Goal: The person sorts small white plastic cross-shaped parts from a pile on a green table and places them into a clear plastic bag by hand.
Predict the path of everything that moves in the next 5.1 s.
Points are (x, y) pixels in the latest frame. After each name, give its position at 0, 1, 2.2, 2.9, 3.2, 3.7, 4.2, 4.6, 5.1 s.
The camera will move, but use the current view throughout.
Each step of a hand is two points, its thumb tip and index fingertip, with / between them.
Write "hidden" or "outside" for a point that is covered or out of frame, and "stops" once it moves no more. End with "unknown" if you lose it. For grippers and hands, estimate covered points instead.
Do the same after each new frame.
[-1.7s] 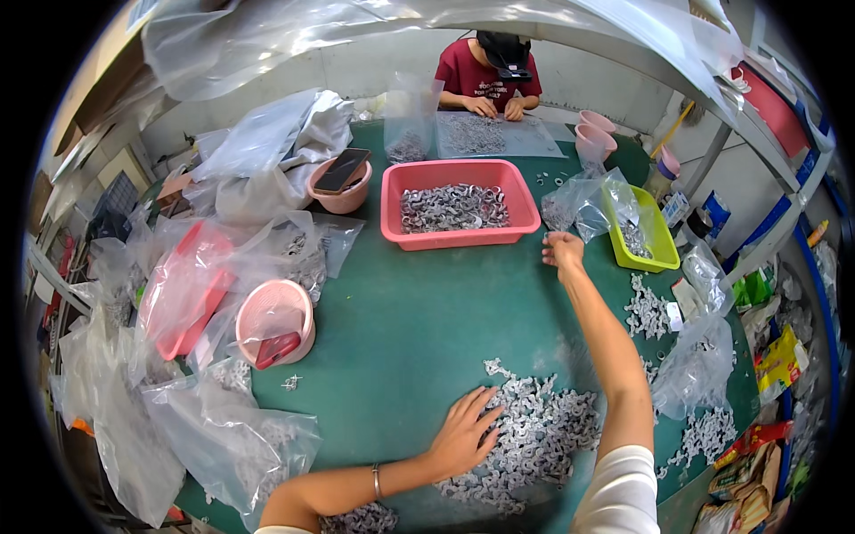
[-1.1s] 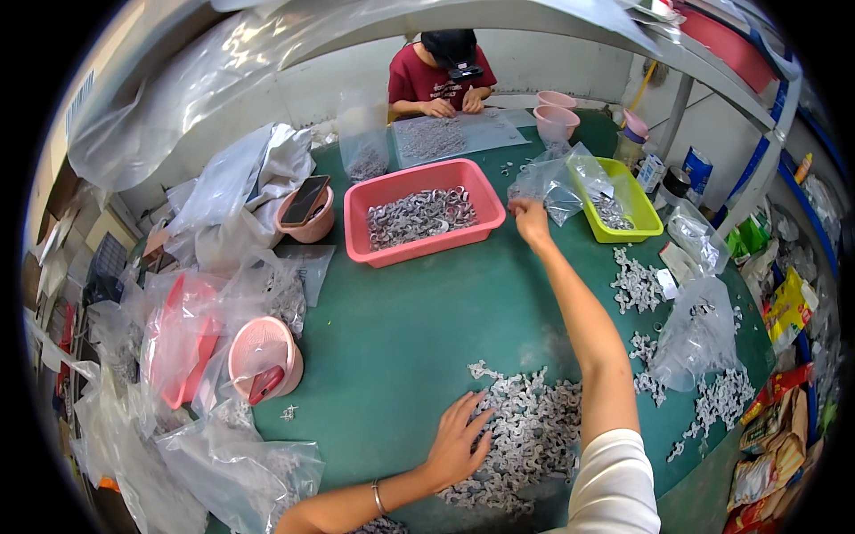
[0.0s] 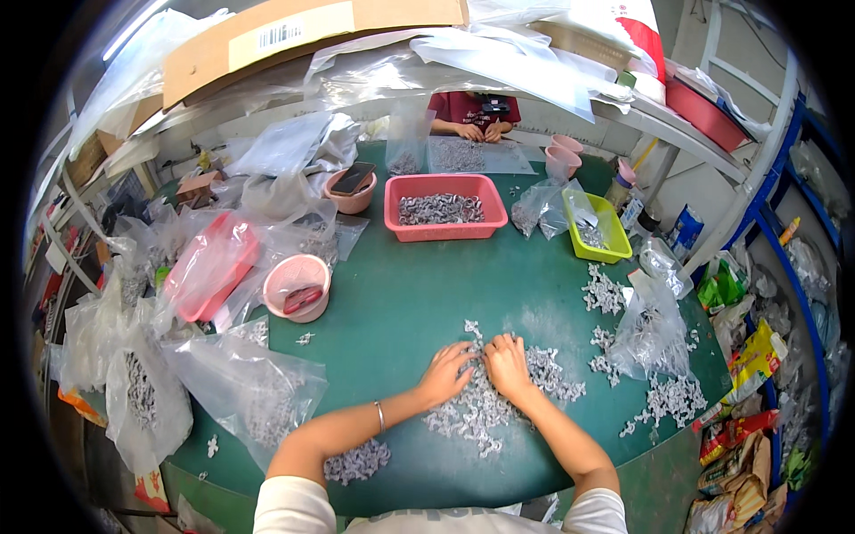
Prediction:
small white cross-shaped plastic part: hidden hidden (495, 413) (493, 460) (488, 462) (488, 465) hidden hidden hidden
left hand: (470, 371)/(474, 356) (454, 464)/(454, 448) (464, 448)/(462, 419) (469, 459)/(476, 455) (468, 455)/(474, 473) (467, 457)/(475, 467) (375, 436)/(370, 437) (377, 454)/(376, 448) (472, 454)/(476, 442)
right hand: (488, 358)/(490, 354) (494, 368)/(501, 362) (502, 412)/(502, 406) (509, 456)/(511, 451) (513, 458)/(511, 463) (513, 465)/(510, 468) (507, 414)/(513, 399) (500, 406)/(507, 394) (524, 294)/(527, 281)

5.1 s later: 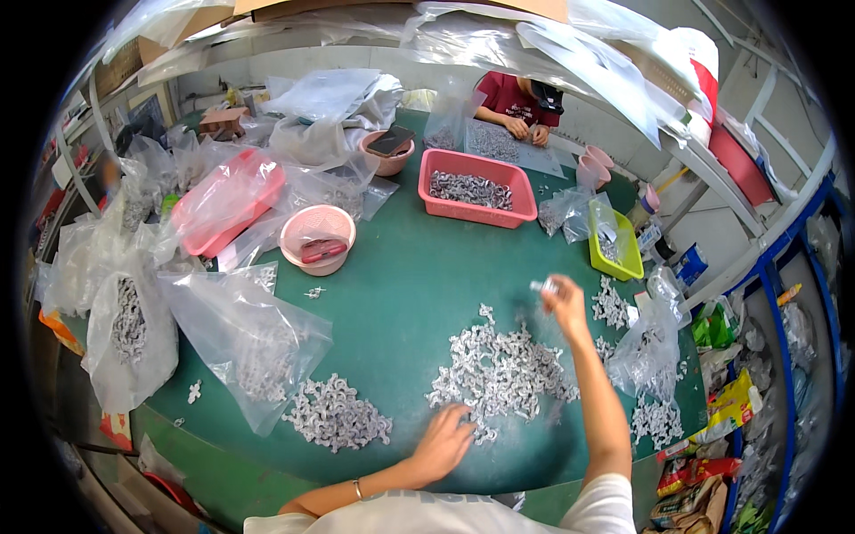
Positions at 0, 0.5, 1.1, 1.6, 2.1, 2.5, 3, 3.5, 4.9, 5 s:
small white cross-shaped plastic part: (542, 287) (556, 210) (500, 286) (502, 396) (560, 362) (542, 351) (562, 228) hidden hidden hidden
left hand: (468, 439)/(474, 427) (481, 430)/(489, 418) (470, 418)/(475, 405) (493, 408)/(495, 386) (543, 373)/(546, 351) (520, 362)/(526, 342) (486, 395)/(487, 375) (489, 406)/(492, 388) (520, 438)/(525, 422) (515, 445)/(522, 431)
right hand: (543, 291)/(547, 279) (557, 202)/(561, 203) (508, 288)/(503, 281) (507, 402)/(503, 384) (559, 379)/(567, 347) (546, 367)/(550, 341) (566, 222)/(562, 227) (559, 194)/(558, 194) (557, 430)/(554, 429) (554, 434)/(553, 431)

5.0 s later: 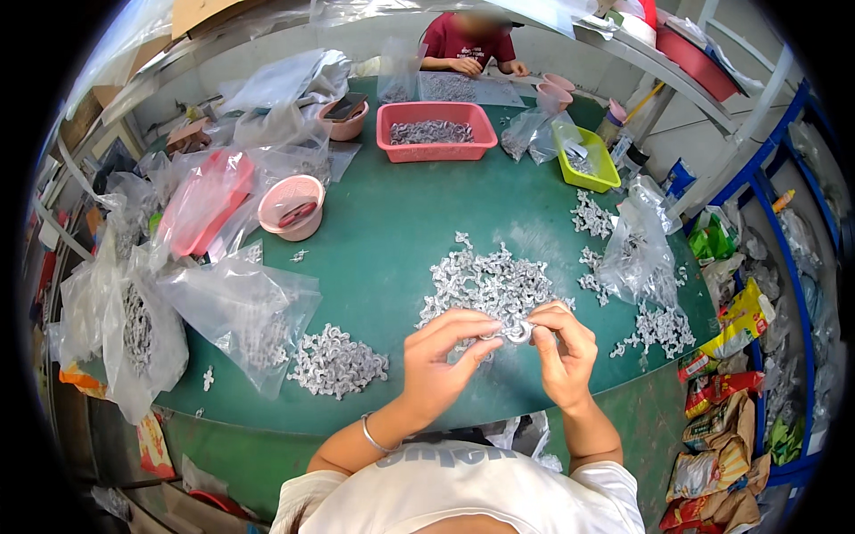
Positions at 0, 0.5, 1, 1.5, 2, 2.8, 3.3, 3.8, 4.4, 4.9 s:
small white cross-shaped plastic part: (516, 330) (488, 334) hidden hidden hidden hidden hidden hidden hidden hidden
small white cross-shaped plastic part: hidden hidden hidden hidden hidden (468, 345) (490, 371) (490, 377) (499, 379) (492, 389)
left hand: (492, 344)/(494, 325) (472, 349)/(468, 331) (360, 360)/(356, 348) (391, 367)/(387, 356) (437, 363)/(433, 345) (463, 363)/(459, 332) (474, 384)/(475, 364) (471, 365)/(476, 379) (485, 361)/(485, 382) (486, 358)/(491, 379)
right hand: (531, 327)/(530, 325) (503, 328)/(497, 325) (468, 334)/(475, 308) (472, 339)/(477, 321) (487, 320)/(495, 320) (486, 350)/(483, 340) (510, 375)/(508, 367) (516, 373)/(509, 379) (517, 390)/(519, 386) (490, 422)/(505, 404)

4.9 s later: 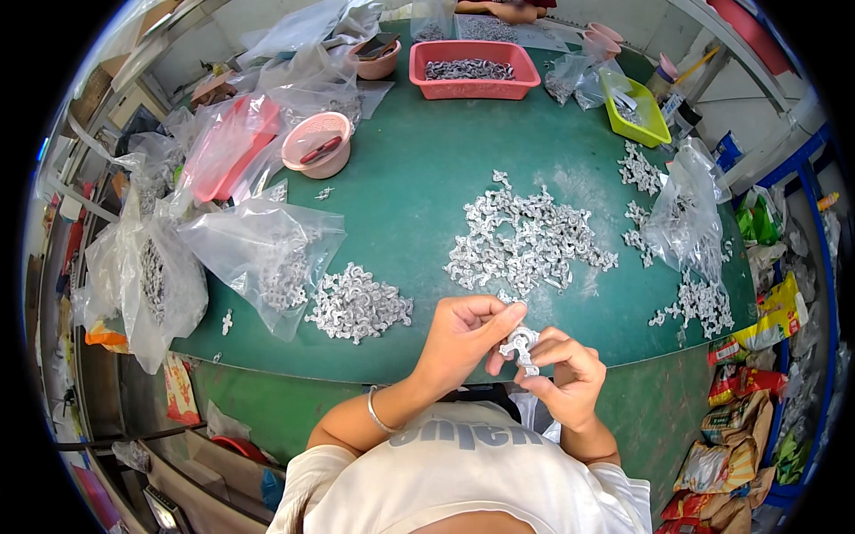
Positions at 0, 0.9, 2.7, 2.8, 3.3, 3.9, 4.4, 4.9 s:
small white cross-shaped plastic part: (520, 346) (531, 340) (532, 315) (531, 314) (534, 308) (517, 298) (503, 253) (488, 238)
left hand: (516, 308)/(519, 334) (516, 306)/(525, 330) (524, 289)/(532, 315) (524, 289)/(532, 314) (530, 300)/(544, 289) (512, 291)/(525, 281) (488, 245)/(495, 233) (469, 228)/(477, 219)
right hand: (513, 384)/(532, 365) (536, 364)/(546, 355) (543, 338)/(541, 333) (543, 337)/(541, 331) (548, 324)/(540, 322) (534, 308)/(523, 302) (498, 286)/(506, 260) (487, 274)/(491, 263)

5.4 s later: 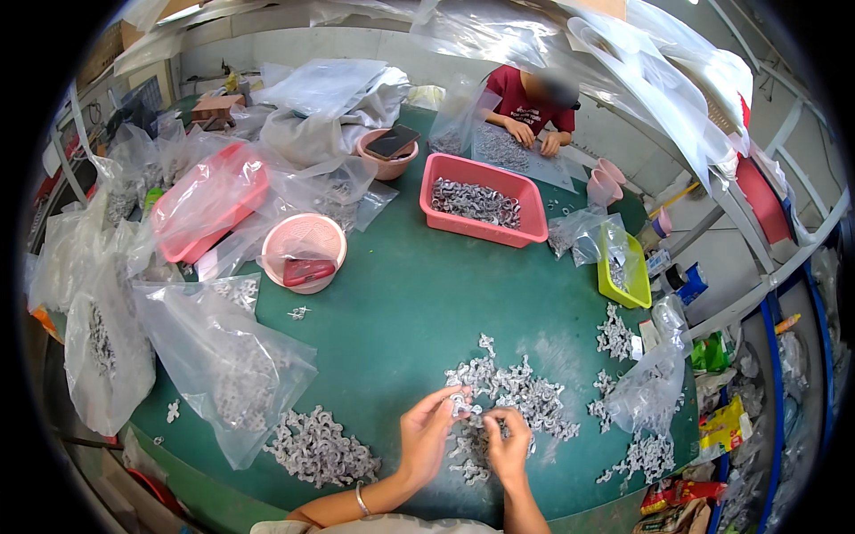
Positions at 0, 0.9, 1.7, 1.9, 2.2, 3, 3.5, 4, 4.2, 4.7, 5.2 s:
small white cross-shaped plastic part: (464, 405) (479, 415) (464, 408) stops
left hand: (449, 402)/(458, 388) (478, 407)/(483, 392) (483, 415)/(491, 388) (485, 416)/(494, 388) (482, 414)/(489, 388) (484, 419)/(485, 380) (487, 423)/(488, 386) (487, 423)/(489, 387) (487, 422)/(490, 385) (484, 419)/(489, 382) (482, 417)/(490, 385)
right hand: (489, 419)/(491, 418) (499, 409)/(506, 394) (508, 409)/(509, 393) (512, 406)/(511, 393) (512, 409)/(517, 382) (509, 420)/(516, 404) stops

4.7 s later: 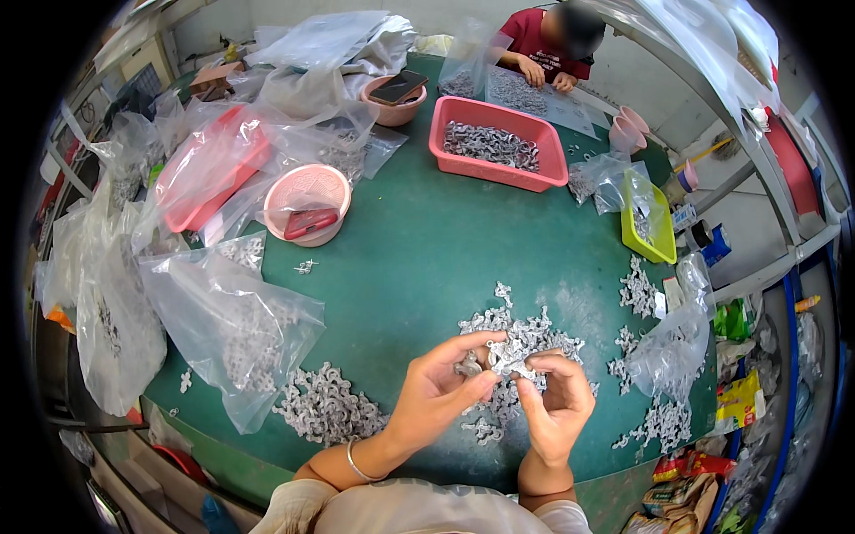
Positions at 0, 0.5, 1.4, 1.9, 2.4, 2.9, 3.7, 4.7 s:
small white cross-shaped plastic part: (509, 358) (510, 363) (508, 375) (502, 376) (510, 381) (511, 381) (509, 383) (499, 402)
left hand: (492, 378)/(499, 337) (490, 376)/(500, 340) (479, 369)/(494, 352) (476, 366)/(494, 356) (479, 366)/(490, 366) (479, 370)/(488, 372) (479, 368)/(487, 370) (486, 381)/(493, 387)
right hand: (516, 382)/(532, 365) (518, 382)/(534, 366) (511, 393)/(529, 377) (512, 387)/(529, 379) (514, 393)/(534, 376) (519, 393)/(536, 375) (514, 397)/(530, 380) (480, 433)/(514, 417)

